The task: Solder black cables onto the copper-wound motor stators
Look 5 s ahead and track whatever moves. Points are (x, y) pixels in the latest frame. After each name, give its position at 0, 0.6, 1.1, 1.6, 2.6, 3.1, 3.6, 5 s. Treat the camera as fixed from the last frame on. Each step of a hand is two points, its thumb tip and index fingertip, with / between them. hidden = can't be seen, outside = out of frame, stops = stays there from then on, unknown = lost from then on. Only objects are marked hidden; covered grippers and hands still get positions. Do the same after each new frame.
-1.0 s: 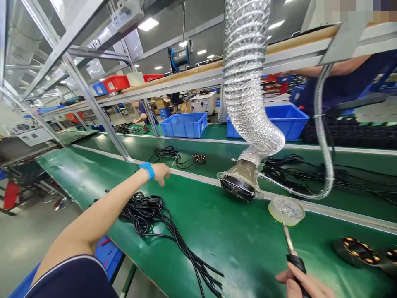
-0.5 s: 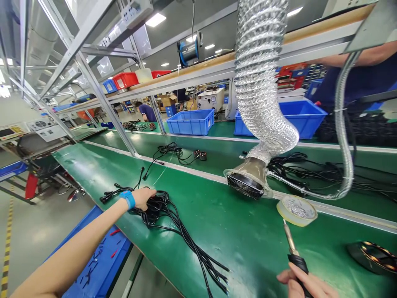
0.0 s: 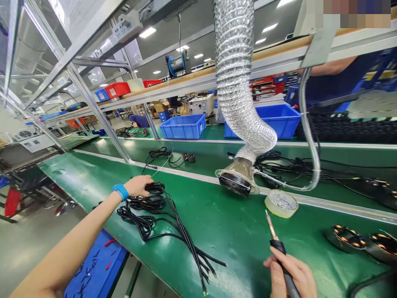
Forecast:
soldering iron: hidden (275, 247) (278, 250) (280, 252) (351, 234) (357, 233) (327, 236) (283, 243)
coiled black cable: (154, 189) (161, 186) (161, 188) (158, 187) (181, 194) (177, 194) (178, 198) (179, 201)
copper-wound motor stator: (346, 238) (346, 238) (346, 238) (346, 238) hidden hidden hidden (261, 247)
thin solder wire: (163, 166) (163, 166) (163, 166) (163, 166) (235, 189) (227, 190) stops
left hand: (148, 193)/(150, 189) (174, 205)/(177, 207) (166, 200)/(175, 201) (181, 192)/(184, 192) (244, 234)/(241, 250) (228, 229)/(228, 222) (234, 238)/(229, 239) (261, 238)/(256, 245)

